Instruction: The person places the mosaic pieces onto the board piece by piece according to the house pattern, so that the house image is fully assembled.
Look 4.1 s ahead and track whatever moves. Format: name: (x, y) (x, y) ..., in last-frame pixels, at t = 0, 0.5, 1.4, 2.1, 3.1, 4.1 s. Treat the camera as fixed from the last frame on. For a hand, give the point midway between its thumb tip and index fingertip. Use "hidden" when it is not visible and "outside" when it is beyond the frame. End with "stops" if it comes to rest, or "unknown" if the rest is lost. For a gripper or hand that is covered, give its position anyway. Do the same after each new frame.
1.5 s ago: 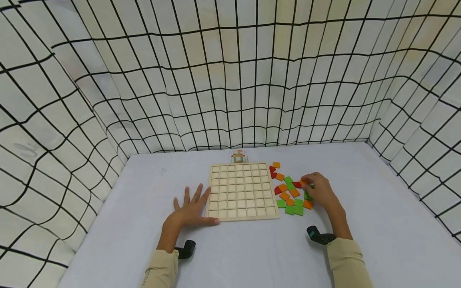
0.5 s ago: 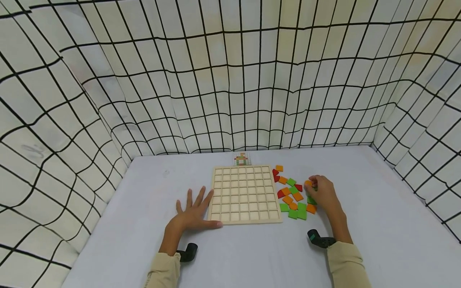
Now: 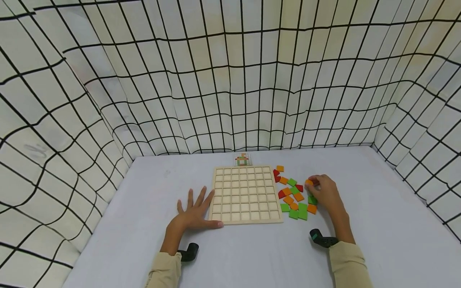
orange mosaic tile: (309, 182) (298, 183) (264, 181) (253, 180) (246, 172) (242, 172)
right hand: (298, 182) (287, 182) (253, 181) (242, 180) (236, 172) (232, 169)

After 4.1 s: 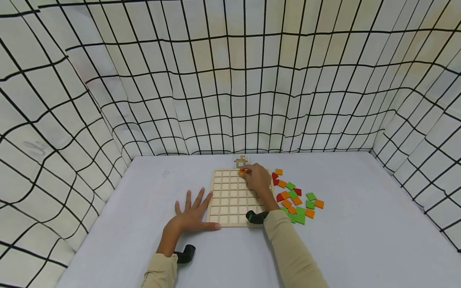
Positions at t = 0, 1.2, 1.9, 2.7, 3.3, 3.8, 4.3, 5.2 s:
right hand: (231, 171) (233, 172) (236, 173) (248, 171) (267, 174) (279, 189) (283, 206) (283, 207)

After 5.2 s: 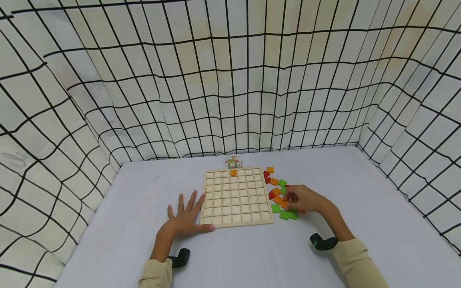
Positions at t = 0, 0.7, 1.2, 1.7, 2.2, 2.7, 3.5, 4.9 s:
orange mosaic tile: (285, 204) (285, 202) (281, 197) (270, 191) (260, 185) (253, 180) (245, 175) (241, 172)
right hand: (275, 205) (276, 202) (272, 198) (261, 193) (251, 185) (243, 180) (235, 175) (232, 173)

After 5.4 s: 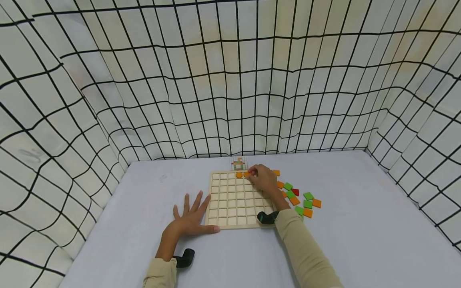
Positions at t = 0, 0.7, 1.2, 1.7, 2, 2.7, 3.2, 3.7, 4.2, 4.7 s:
right hand: (238, 174) (239, 175) (239, 175) (239, 175) (240, 174) (247, 169) (263, 168) (268, 172) stops

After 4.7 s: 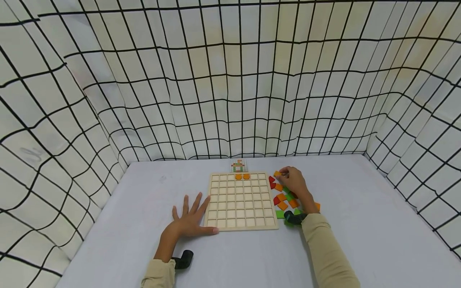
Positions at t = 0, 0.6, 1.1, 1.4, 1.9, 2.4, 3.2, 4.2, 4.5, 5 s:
orange square mosaic tile: (277, 174) (277, 173) (272, 175) (266, 176) (249, 178) (241, 180) (240, 183) stops
right hand: (269, 174) (268, 173) (264, 175) (257, 176) (241, 178) (232, 181) stops

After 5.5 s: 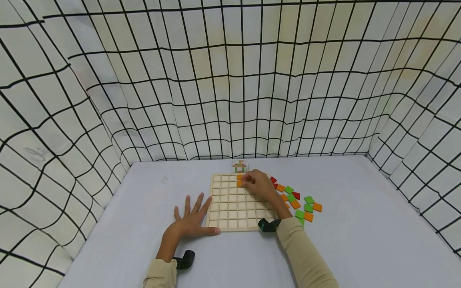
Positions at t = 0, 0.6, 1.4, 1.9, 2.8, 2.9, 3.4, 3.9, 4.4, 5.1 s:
red mosaic tile: (273, 180) (273, 180) (273, 180) (274, 180) (275, 178) (275, 178) (275, 178) (271, 179) (260, 178) (237, 184)
right hand: (233, 182) (241, 179) (262, 178) (263, 178) (266, 178) (266, 178) (266, 178) (263, 179) (252, 179) (230, 184)

